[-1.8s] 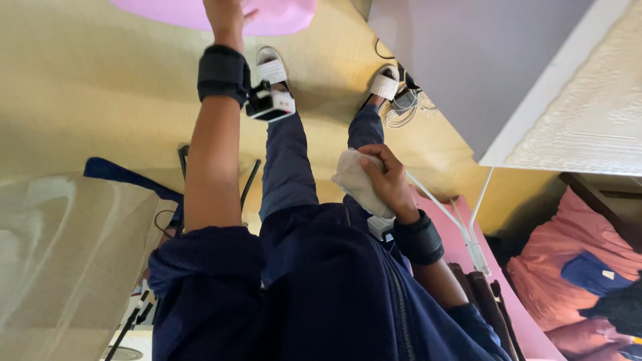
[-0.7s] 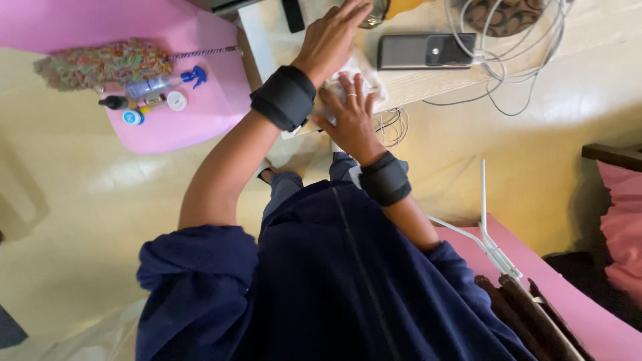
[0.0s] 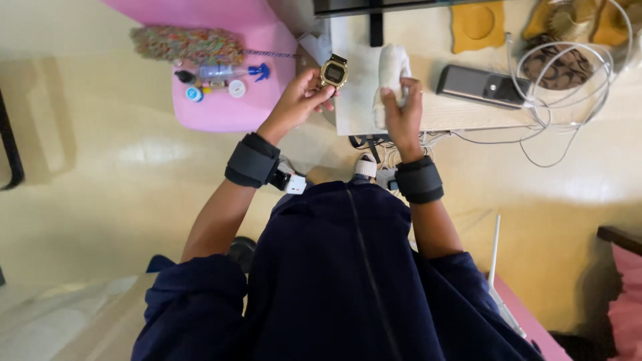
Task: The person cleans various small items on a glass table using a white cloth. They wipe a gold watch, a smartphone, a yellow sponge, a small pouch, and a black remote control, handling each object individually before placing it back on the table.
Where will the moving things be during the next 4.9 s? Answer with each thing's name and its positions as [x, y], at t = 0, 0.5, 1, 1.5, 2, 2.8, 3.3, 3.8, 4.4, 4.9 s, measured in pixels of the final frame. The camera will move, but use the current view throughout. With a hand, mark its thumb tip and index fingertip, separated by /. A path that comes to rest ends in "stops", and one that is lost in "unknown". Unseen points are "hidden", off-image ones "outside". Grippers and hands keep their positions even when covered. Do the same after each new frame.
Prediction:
white cloth: [391, 80] [324, 106] [374, 90] [327, 103] [371, 91] [336, 111] [311, 114] [324, 96] [315, 109] [294, 112]
gold watch with black strap: [334, 72] [328, 89] [321, 110] [305, 104] [308, 123] [304, 110] [301, 111] [297, 111] [279, 109] [274, 108]
left hand: [331, 90]/[332, 78] [314, 134]/[315, 107] [320, 133]/[320, 107] [309, 142]/[311, 110] [307, 143]/[299, 114] [314, 149]/[309, 115] [307, 142]/[297, 108] [300, 136]/[292, 102] [275, 126]/[257, 94] [289, 138]/[274, 103]
right hand: [381, 95]/[393, 84] [320, 125]/[340, 110] [390, 89]/[404, 79] [318, 124]/[341, 105] [393, 83]/[380, 66] [340, 102]/[337, 93] [306, 126]/[324, 93] [327, 88]/[319, 77] [297, 130]/[315, 73] [289, 120]/[307, 83]

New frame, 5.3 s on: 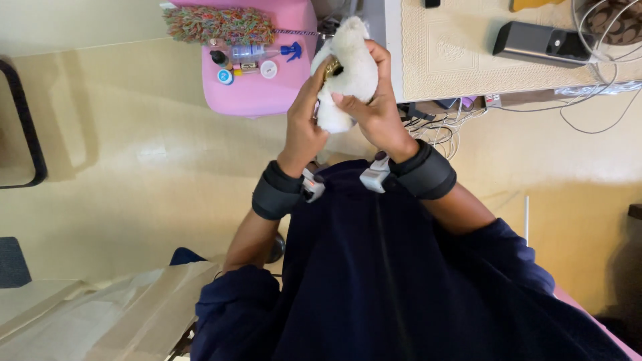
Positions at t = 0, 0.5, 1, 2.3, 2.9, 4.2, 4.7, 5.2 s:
white cloth: [349, 72] [398, 73] [344, 60] [388, 66] [322, 80] [351, 165] [353, 162] [347, 159]
gold watch with black strap: [333, 68] [352, 77] [318, 72] [292, 100] [316, 88] hidden hidden hidden
left hand: [343, 104]/[330, 63] [340, 98]/[335, 56] [322, 82]/[315, 48] [277, 111]/[292, 90] [295, 104]/[307, 98] [270, 54]/[273, 45] unknown
right hand: [346, 81]/[361, 43] [407, 50]/[374, 30] [346, 54]/[348, 41] [408, 43]/[392, 40] [314, 91]/[317, 65] [345, 154]/[354, 149] [348, 154]/[355, 147] [343, 152]/[354, 139]

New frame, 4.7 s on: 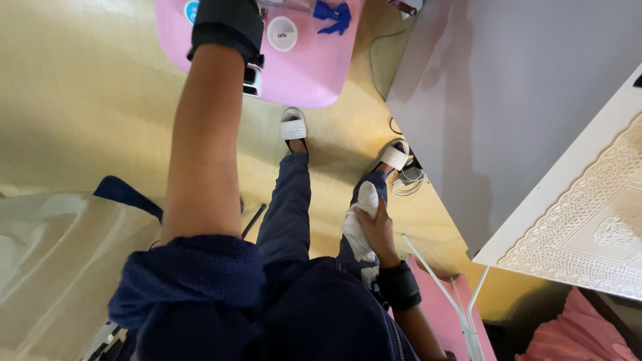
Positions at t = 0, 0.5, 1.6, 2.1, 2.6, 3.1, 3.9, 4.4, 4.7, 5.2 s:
white cloth: [360, 221] [356, 218] [611, 242] [578, 194] [597, 283] [637, 316] [611, 281] outside outside [523, 215]
dark grey power bank: outside outside outside outside [635, 166] [568, 176] [503, 169] [502, 167] [485, 151] [553, 201]
white charging cables: outside outside outside outside outside outside [629, 202] outside [640, 193] outside
right hand: [358, 209]/[369, 197] [354, 208]/[372, 191] [549, 253]/[614, 217] [515, 201]/[553, 172] [574, 302]/[613, 291] [615, 331]/outside [600, 304]/[631, 286] outside outside [458, 239]/[488, 217]

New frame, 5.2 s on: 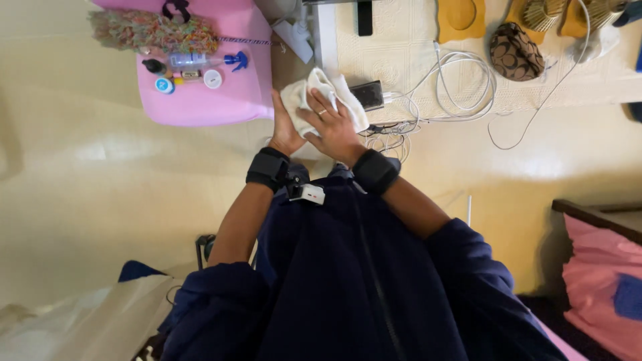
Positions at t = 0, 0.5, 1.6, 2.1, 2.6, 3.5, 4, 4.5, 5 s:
white cloth: [323, 100] [348, 86] [399, 103] [379, 80] [373, 72] [365, 75] [381, 67] [372, 74] [389, 67]
dark grey power bank: [363, 96] [305, 97] [347, 91] [333, 101] [331, 93] [326, 87] [346, 95] [338, 106] [351, 99]
white charging cables: [456, 86] [427, 53] [496, 66] [486, 74] [472, 75] [477, 84] [487, 82] [506, 79] [511, 83]
left hand: [271, 88]/[314, 84] [275, 77]/[311, 71] [324, 118]/[312, 84] [316, 91]/[321, 100] [300, 82]/[321, 112] [323, 105]/[307, 74] [344, 120]/[325, 87] [321, 83]/[339, 103] [323, 84]/[348, 103]
right hand: [306, 134]/[300, 108] [328, 115]/[325, 82] [403, 105]/[402, 91] [367, 98]/[364, 77] [364, 87]/[369, 56] [362, 95]/[361, 69] [386, 77]/[391, 51] [367, 97]/[361, 75] [388, 68]/[390, 48]

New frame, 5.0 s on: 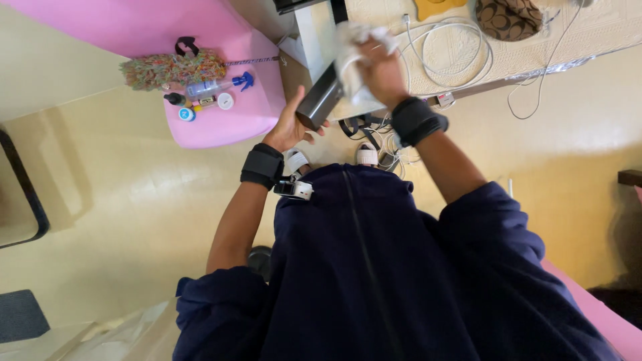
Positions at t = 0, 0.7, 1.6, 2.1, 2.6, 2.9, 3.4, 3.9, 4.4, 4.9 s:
white cloth: [359, 60] [391, 85] [359, 127] [321, 152] [310, 204] [356, 171] [277, 155] [250, 128] [302, 159] [283, 113]
dark grey power bank: [321, 96] [363, 74] [300, 101] [272, 117] [180, 154] [154, 167] [183, 139] [208, 143] [205, 131] [216, 152]
white charging cables: [449, 56] [450, 44] [361, 56] [350, 111] [250, 151] [221, 150] [237, 118] [300, 81] [268, 89] [145, 191]
left hand: [296, 86]/[326, 100] [352, 76]/[372, 100] [263, 107]/[289, 54] [236, 146]/[264, 70] [187, 180]/[167, 119] [181, 187]/[138, 134] [237, 153]/[170, 120] [247, 117]/[218, 112] [208, 127]/[171, 117] [144, 162]/[201, 110]
right hand: [359, 62]/[357, 42] [412, 65]/[385, 68] [377, 101]/[360, 107] [325, 117]/[311, 124] [296, 206]/[292, 192] [349, 170]/[337, 166] [285, 182]/[282, 138] [257, 137]/[247, 107] [300, 159]/[294, 135] [298, 128]/[285, 105]

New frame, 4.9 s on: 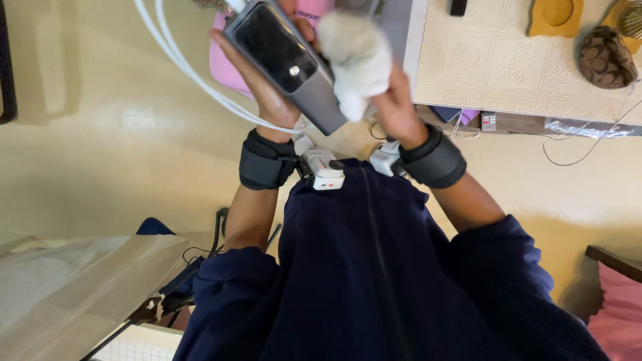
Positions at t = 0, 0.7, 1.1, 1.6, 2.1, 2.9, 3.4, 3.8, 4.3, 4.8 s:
white cloth: [356, 60] [366, 89] [396, 52] [374, 73] [409, 86] [324, 69] [270, 0] outside outside outside
dark grey power bank: [286, 66] [311, 46] [333, 60] [333, 63] [422, 9] [298, 64] outside outside outside hidden
white charging cables: [196, 78] [263, 72] [281, 80] [273, 103] [272, 71] [180, 89] [122, 86] hidden hidden hidden
left hand: [205, 45]/[291, 11] [252, 15]/[310, 7] [282, 31]/[338, 25] [261, 37]/[280, 20] [278, 103]/[276, 99] [144, 110]/[139, 109] [76, 80]/[74, 81] unknown
right hand: [365, 82]/[362, 52] [340, 116]/[383, 59] [407, 45]/[396, 31] [374, 75]/[355, 45] outside [320, 74]/[313, 47] [270, 10]/outside outside outside outside

